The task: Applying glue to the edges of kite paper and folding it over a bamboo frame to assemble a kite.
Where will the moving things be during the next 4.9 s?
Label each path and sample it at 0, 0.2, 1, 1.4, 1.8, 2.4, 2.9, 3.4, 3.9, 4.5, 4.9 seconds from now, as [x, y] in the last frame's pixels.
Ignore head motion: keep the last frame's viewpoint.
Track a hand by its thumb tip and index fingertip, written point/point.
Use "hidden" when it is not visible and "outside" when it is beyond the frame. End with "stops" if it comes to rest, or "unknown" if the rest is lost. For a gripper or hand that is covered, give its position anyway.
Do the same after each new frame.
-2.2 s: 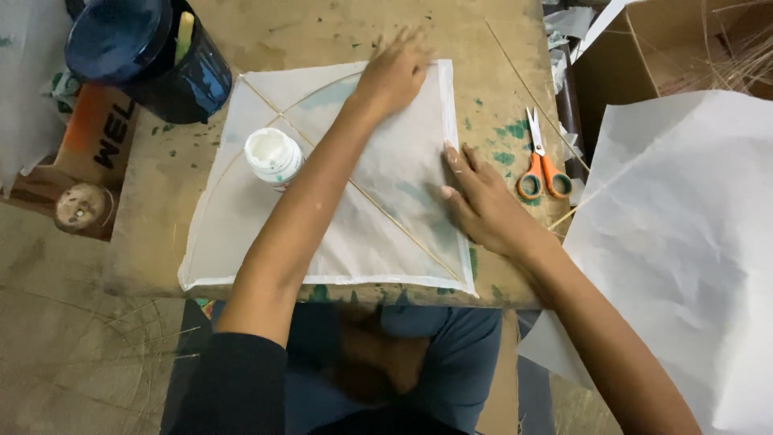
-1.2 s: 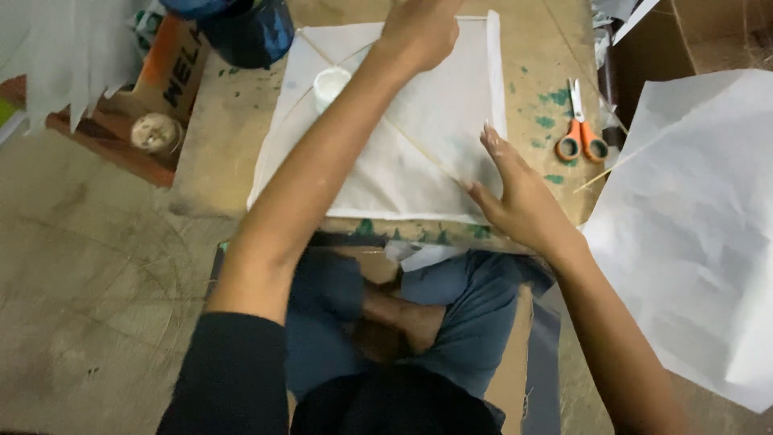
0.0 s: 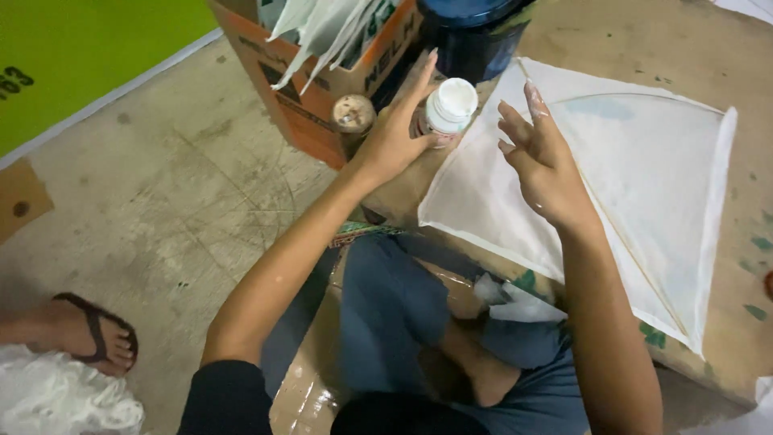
white paper kite with bamboo frame: [598, 199] [598, 199] [560, 175] [574, 207] [564, 212] [581, 191] [612, 165] [612, 166] [632, 155] [647, 144] [645, 144]
white glue jar with red label: [447, 114] [426, 113] [443, 118] stops
left hand: [441, 145]/[432, 57] [447, 144]/[406, 68] [587, 239]/[606, 176] [550, 278]/[616, 201] [600, 232]/[603, 168] [625, 145]/[665, 87] [609, 206]/[631, 155] [617, 209]/[624, 154] [622, 189]/[647, 138] [541, 208]/[554, 199] [551, 194]/[565, 184]
right hand: [513, 157]/[524, 90] [515, 156]/[527, 92] [619, 340]/[644, 272] [736, 331]/[762, 270] [744, 318]/[761, 266] [771, 307]/outside [738, 302]/[751, 254] [725, 297]/[736, 251] [700, 276]/[707, 235] [624, 268]/[627, 225] [614, 256]/[604, 236]

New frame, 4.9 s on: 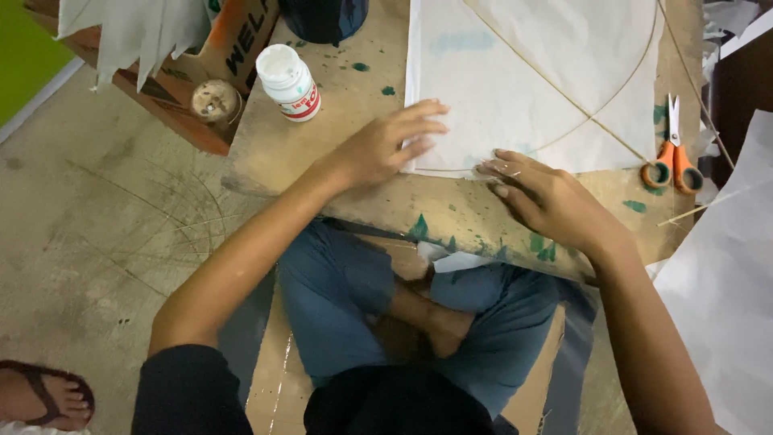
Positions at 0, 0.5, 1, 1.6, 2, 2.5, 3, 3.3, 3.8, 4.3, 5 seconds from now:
white glue jar with red label: [289, 83] [289, 83] [286, 96] [355, 104] [365, 114] [366, 118] [366, 116] [367, 116] [341, 94] stops
left hand: [433, 143]/[447, 130] [321, 86]/[329, 68] [290, 118]/[276, 63] [362, 128]/[365, 81] [370, 126]/[376, 95] [368, 121]/[382, 104] [366, 120]/[380, 101] [371, 129]/[378, 96] [362, 128]/[302, 36] [390, 157]/[397, 128] [393, 174]/[398, 146]
right hand: [505, 193]/[493, 175] [436, 138]/[418, 107] [322, 113]/[296, 82] [392, 159]/[387, 146] [403, 171]/[394, 147] [406, 175]/[394, 148] [406, 173]/[397, 150] [402, 172]/[390, 143] [421, 142]/[429, 154] [483, 154]/[426, 163] [460, 157]/[404, 172]

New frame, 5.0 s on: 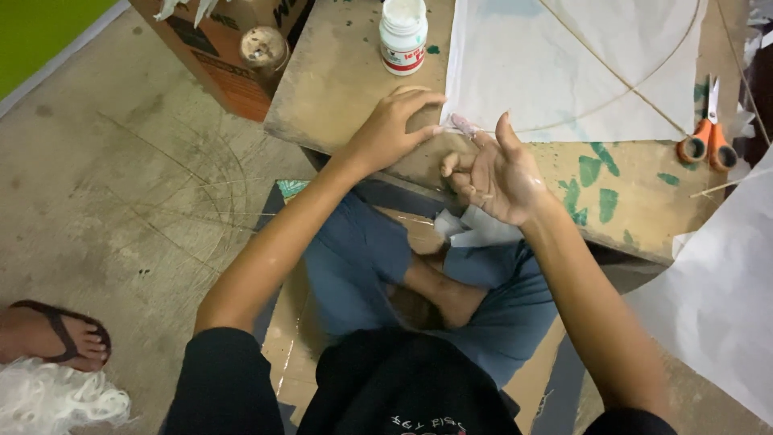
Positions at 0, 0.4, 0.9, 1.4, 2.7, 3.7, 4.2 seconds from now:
left hand: [440, 127]/[447, 99] [440, 127]/[441, 123] [422, 132]/[446, 122] [418, 135]/[453, 122] [456, 154]/[442, 113] [439, 127]/[443, 113] [444, 137]/[440, 128]
right hand: [514, 109]/[452, 126] [506, 115]/[449, 128] [483, 114]/[437, 123] [513, 110]/[450, 120] [550, 73]/[537, 55] [548, 86]/[537, 69] [549, 86]/[538, 72]

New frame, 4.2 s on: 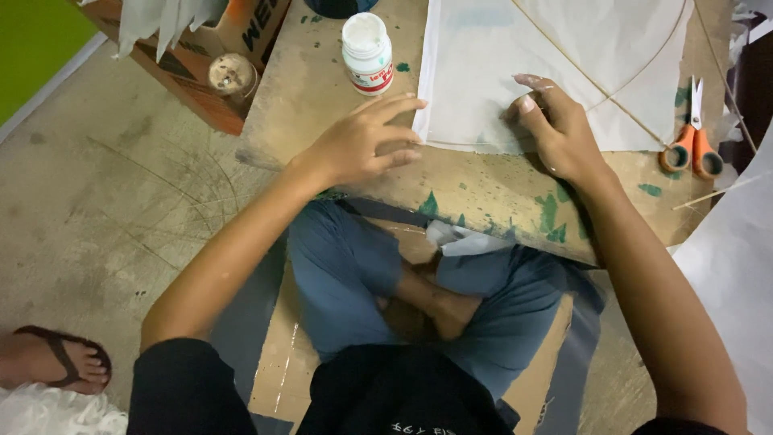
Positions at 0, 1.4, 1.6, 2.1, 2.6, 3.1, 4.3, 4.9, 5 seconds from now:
white paper kite with bamboo frame: [556, 51] [587, 36] [593, 48] [599, 60] [564, 47] stops
white glue jar with red label: [367, 56] [367, 56] [367, 56] [367, 56] [367, 56] [368, 72] [384, 88] [380, 84] [365, 69]
left hand: [420, 156]/[418, 145] [491, 87]/[504, 26] [478, 64]/[491, 11] [468, 85]/[480, 37] [316, 29]/[325, 3] [349, 30]/[377, 16] [369, 61]/[391, 35] [361, 54]/[385, 31] [332, 41]/[355, 17]
right hand: [524, 102]/[515, 86] [605, 145]/[610, 85] [601, 142]/[611, 86] [567, 173]/[571, 111] [452, 119]/[433, 67] [402, 132]/[399, 107] [419, 155]/[407, 124] [421, 141]/[411, 113] [435, 126]/[427, 98]

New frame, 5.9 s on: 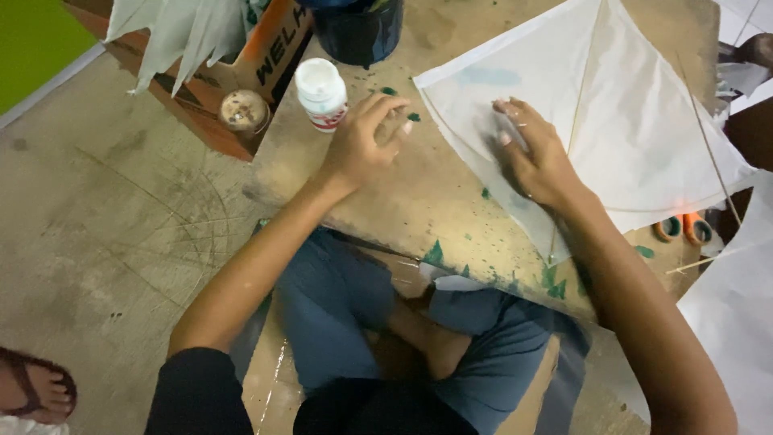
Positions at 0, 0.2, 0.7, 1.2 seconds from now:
left hand: [413, 129]/[415, 102] [401, 132]/[409, 113] [392, 98]/[408, 72] [400, 92]/[412, 69]
right hand: [501, 135]/[495, 106] [488, 133]/[485, 112] [420, 116]/[423, 80] [417, 124]/[423, 86]

